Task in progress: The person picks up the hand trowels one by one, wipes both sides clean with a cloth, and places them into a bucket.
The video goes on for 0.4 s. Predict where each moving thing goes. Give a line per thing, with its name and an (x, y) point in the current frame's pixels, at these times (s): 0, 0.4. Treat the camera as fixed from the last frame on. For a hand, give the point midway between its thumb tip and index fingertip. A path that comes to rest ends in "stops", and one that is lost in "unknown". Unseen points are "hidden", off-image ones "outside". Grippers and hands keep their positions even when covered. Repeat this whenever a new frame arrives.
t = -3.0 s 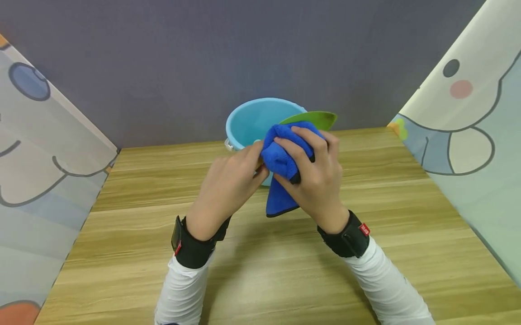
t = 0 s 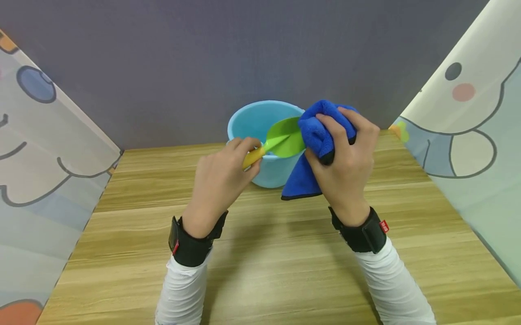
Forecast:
green hand trowel with yellow handle: (283, 138) (279, 127)
left hand: (257, 153) (253, 140)

